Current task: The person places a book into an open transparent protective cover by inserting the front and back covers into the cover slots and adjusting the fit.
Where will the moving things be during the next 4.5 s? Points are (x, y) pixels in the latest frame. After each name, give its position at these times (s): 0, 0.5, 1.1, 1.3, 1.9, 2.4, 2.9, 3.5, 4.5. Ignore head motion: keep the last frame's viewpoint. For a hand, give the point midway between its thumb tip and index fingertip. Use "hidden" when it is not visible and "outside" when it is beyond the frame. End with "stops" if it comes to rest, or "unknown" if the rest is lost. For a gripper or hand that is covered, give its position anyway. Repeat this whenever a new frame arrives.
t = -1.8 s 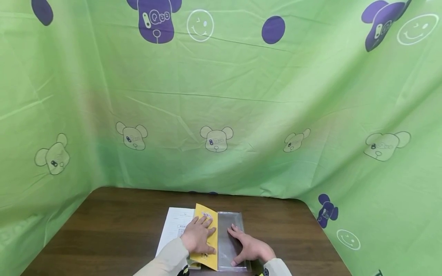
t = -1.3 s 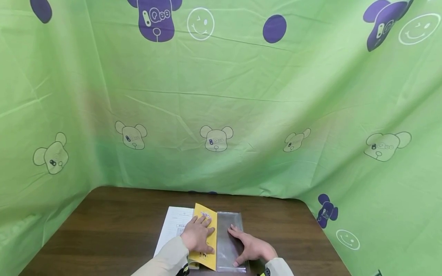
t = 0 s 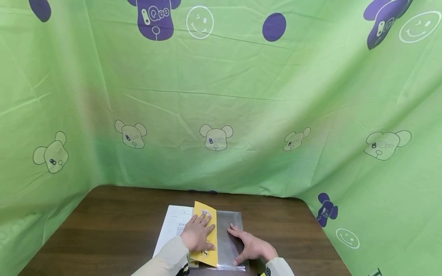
yellow paperback book: (191, 233) (190, 233) (191, 234) (191, 234) (192, 234) (195, 234) (196, 235) stops

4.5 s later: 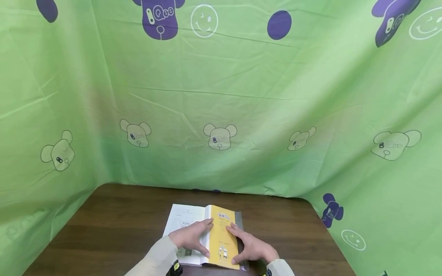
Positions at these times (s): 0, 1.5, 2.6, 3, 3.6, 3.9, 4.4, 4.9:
yellow paperback book: (203, 235) (203, 234) (199, 232) (193, 232) (184, 237) (186, 233) (182, 234) (190, 237)
transparent plastic book cover: (239, 240) (236, 238) (221, 227) (212, 225) (197, 231) (190, 232) (183, 234) (190, 237)
left hand: (216, 244) (215, 244) (221, 232) (216, 219) (200, 211) (188, 215) (173, 229) (177, 242)
right hand: (233, 247) (242, 232) (227, 211) (217, 206) (201, 210) (200, 214) (195, 229) (203, 232)

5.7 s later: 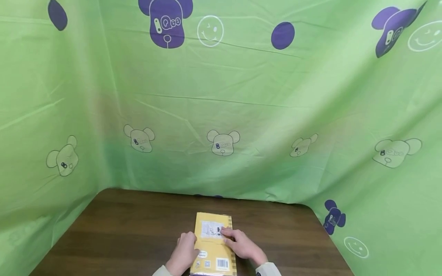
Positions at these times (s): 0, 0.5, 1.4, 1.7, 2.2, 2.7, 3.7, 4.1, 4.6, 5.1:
yellow paperback book: (213, 245) (215, 244) (216, 244) (215, 242) (215, 233) (216, 218) (214, 217) (211, 222) (211, 228) (209, 229)
transparent plastic book cover: (213, 245) (215, 244) (216, 244) (215, 242) (215, 233) (216, 218) (214, 217) (211, 222) (211, 228) (209, 229)
left hand: (200, 252) (203, 252) (203, 253) (203, 252) (209, 238) (227, 233) (211, 210) (203, 213) (199, 225) (196, 227)
right hand: (224, 239) (236, 230) (234, 233) (233, 226) (233, 215) (228, 203) (226, 215) (228, 218) (232, 221) (233, 222)

